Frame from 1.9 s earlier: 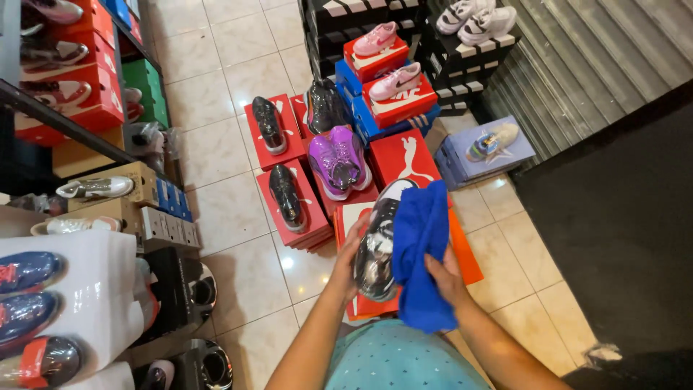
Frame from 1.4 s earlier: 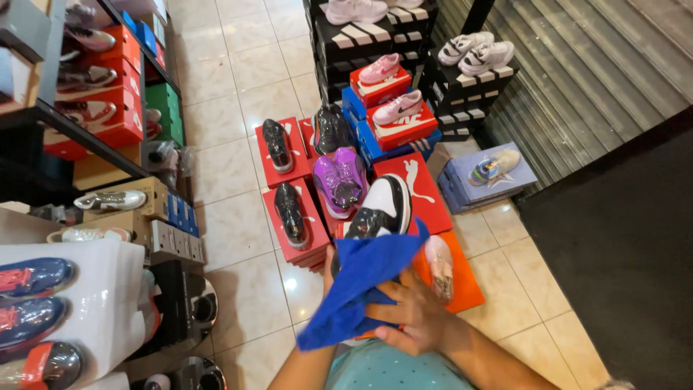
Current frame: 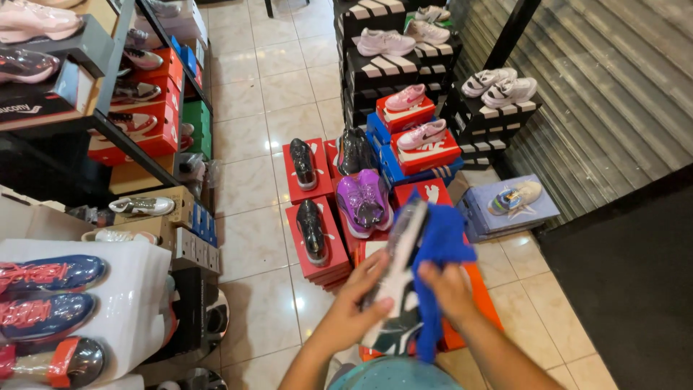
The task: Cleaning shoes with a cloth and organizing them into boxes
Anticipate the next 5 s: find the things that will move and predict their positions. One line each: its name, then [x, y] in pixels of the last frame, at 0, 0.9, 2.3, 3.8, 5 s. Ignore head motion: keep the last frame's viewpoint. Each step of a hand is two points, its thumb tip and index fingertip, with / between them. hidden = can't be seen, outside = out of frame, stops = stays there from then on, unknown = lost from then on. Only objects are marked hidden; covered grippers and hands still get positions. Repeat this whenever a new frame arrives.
black and white Nike sneaker: [398, 282] [400, 279] [346, 216] [412, 285] [402, 256]
blue cleaning cloth: [440, 255] [424, 211] [409, 252] [426, 198] [435, 307]
left hand: [391, 306]/[392, 260] [387, 301]/[390, 260] [334, 236]/[315, 211] [382, 288]/[390, 259] [367, 261]/[369, 237]
right hand: [424, 269]/[420, 263] [432, 221]/[418, 207] [385, 294]/[392, 282] [453, 206]/[436, 201] [437, 243]/[421, 234]

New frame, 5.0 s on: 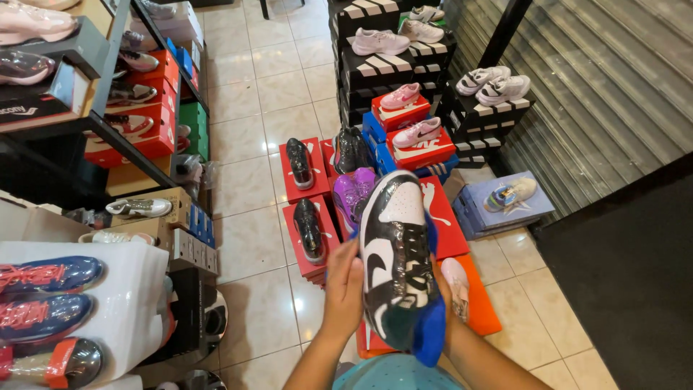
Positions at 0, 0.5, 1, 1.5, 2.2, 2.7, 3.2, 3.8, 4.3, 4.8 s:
black and white Nike sneaker: [396, 258] [362, 282] [359, 294] [349, 217] [384, 244] [401, 263] [375, 251] [381, 295] [359, 270] [434, 283]
blue cleaning cloth: [431, 309] [413, 256] [395, 249] [368, 263] [409, 288] [442, 234] [430, 282] [363, 220] [392, 289] [477, 268]
left hand: [361, 264]/[362, 239] [344, 291]/[355, 242] [340, 274]/[364, 254] [332, 251]/[331, 213] [373, 259]/[358, 215] [372, 246]/[377, 227] [341, 250]/[371, 234] [353, 268]/[361, 248] [334, 251]/[339, 233] [455, 260]/[437, 242]
right hand: [431, 244]/[415, 236] [396, 296]/[391, 276] [382, 300]/[376, 279] [370, 316]/[372, 274] [395, 292]/[395, 257] [433, 234]/[421, 237] [397, 298]/[385, 269] [362, 248]/[354, 210] [362, 324]/[390, 273] [452, 278]/[483, 261]

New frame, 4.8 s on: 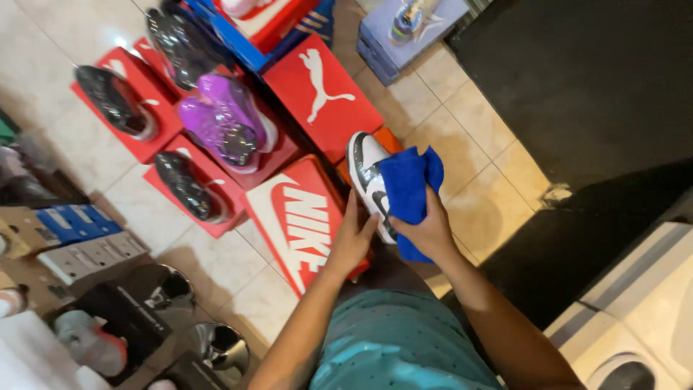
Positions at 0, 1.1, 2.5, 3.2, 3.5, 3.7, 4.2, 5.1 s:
black and white Nike sneaker: [371, 186] [402, 170] [424, 159] stops
blue cleaning cloth: [410, 195] [427, 171] [277, 212] [391, 186] [395, 160] [395, 196] [405, 189] [425, 211]
red Nike shoebox: [303, 225] [303, 225] [305, 234] [325, 202] [347, 200] [350, 194] [358, 198] [362, 199]
left hand: [382, 212]/[355, 184] [320, 223]/[297, 212] [271, 238]/[266, 229] [401, 223]/[398, 196] [380, 186]/[371, 158] [392, 208]/[397, 196] [406, 205]/[397, 170] [416, 232]/[418, 214]
right hand: [386, 222]/[415, 179] [425, 181]/[433, 163] [328, 256]/[346, 223] [421, 243]/[413, 202] [439, 231]/[425, 179] [446, 224]/[430, 179] [455, 219]/[435, 179] [462, 218]/[438, 183]

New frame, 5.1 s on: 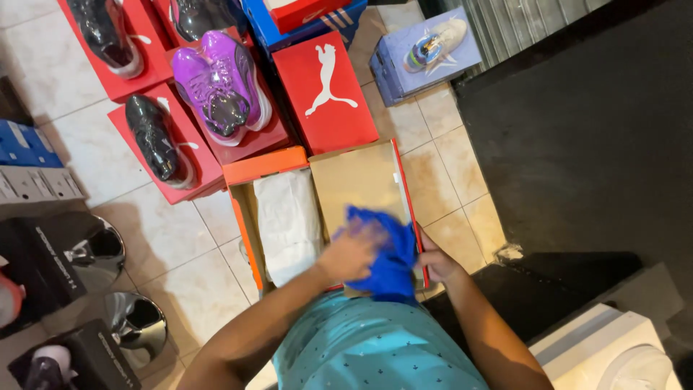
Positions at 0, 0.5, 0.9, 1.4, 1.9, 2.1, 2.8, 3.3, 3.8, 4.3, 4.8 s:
blue cleaning cloth: [387, 251] [382, 238] [386, 225] [377, 235] [380, 247] [349, 203] [180, 305] [276, 224] [258, 203] [304, 148] [312, 170]
red Nike shoebox: [328, 222] [326, 225] [326, 221] [329, 218] [323, 225] [324, 224] [266, 236] [270, 236] [274, 224] [275, 219] [281, 222]
left hand: [372, 270]/[379, 252] [367, 254]/[383, 224] [395, 254]/[384, 231] [377, 257]/[377, 236] [371, 266]/[372, 252] [330, 204]/[340, 195] [198, 270]/[198, 284] [229, 207]/[215, 185] [225, 193]/[210, 175] [238, 183]/[210, 175] [238, 183]/[211, 178]
right hand: [419, 268]/[406, 227] [420, 263]/[402, 216] [421, 260]/[404, 214] [423, 261]/[402, 211] [413, 266]/[402, 219] [404, 274]/[392, 214] [243, 318]/[250, 275] [264, 271]/[288, 237] [251, 241]/[248, 212] [307, 155]/[304, 160] [306, 175]/[306, 179]

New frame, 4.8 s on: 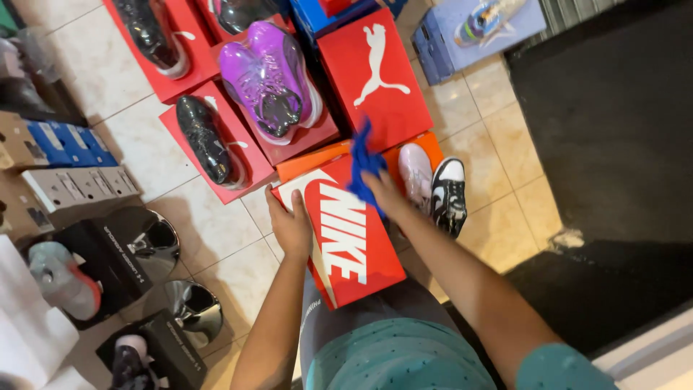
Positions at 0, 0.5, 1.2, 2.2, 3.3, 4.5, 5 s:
blue cleaning cloth: [366, 168] [409, 266] [325, 319] [333, 162] [224, 187] [301, 232] [301, 265]
red Nike shoebox: [341, 230] [337, 216] [339, 220] [338, 233] [310, 230] [336, 214] [330, 220]
left hand: [296, 190]/[269, 184] [295, 182]/[266, 174] [299, 180]/[269, 168] [351, 158]/[327, 143] [201, 166]/[212, 154] [291, 231]/[290, 219] [292, 264]/[296, 253]
right hand: [360, 174]/[359, 177] [418, 260]/[410, 266] [311, 315]/[319, 307] [360, 259]/[375, 220] [344, 258]/[362, 221] stops

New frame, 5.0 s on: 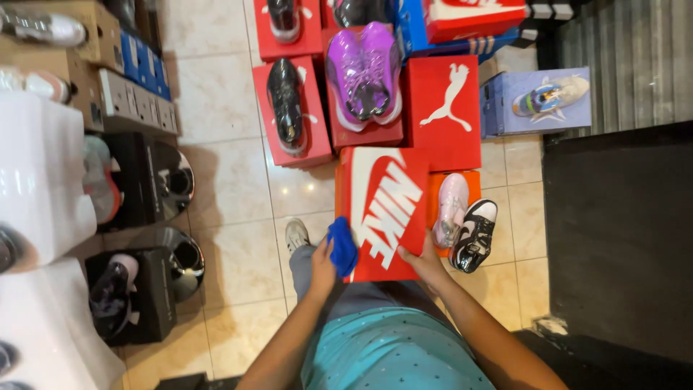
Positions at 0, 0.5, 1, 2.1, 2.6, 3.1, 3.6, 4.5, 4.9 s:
blue cleaning cloth: [342, 246] [444, 202] [455, 173] [472, 210] [359, 273] [280, 282] [336, 187] [440, 190] [440, 197]
red Nike shoebox: [387, 214] [414, 221] [437, 221] [432, 222] [442, 234] [401, 214] [384, 219] [472, 132] [463, 119]
left hand: [335, 242]/[340, 234] [451, 195]/[456, 174] [478, 164]/[471, 147] [496, 231]/[501, 212] [351, 249]/[362, 242] [294, 265]/[282, 266] [359, 172]/[348, 156] [446, 160]/[431, 157] [437, 170]/[434, 170]
right hand: [397, 249]/[416, 224] [452, 276]/[475, 219] [507, 277]/[500, 223] [512, 267]/[496, 225] [480, 294]/[488, 235] [350, 269]/[372, 225] [416, 256]/[403, 264] [479, 178]/[466, 187] [461, 167]/[459, 165]

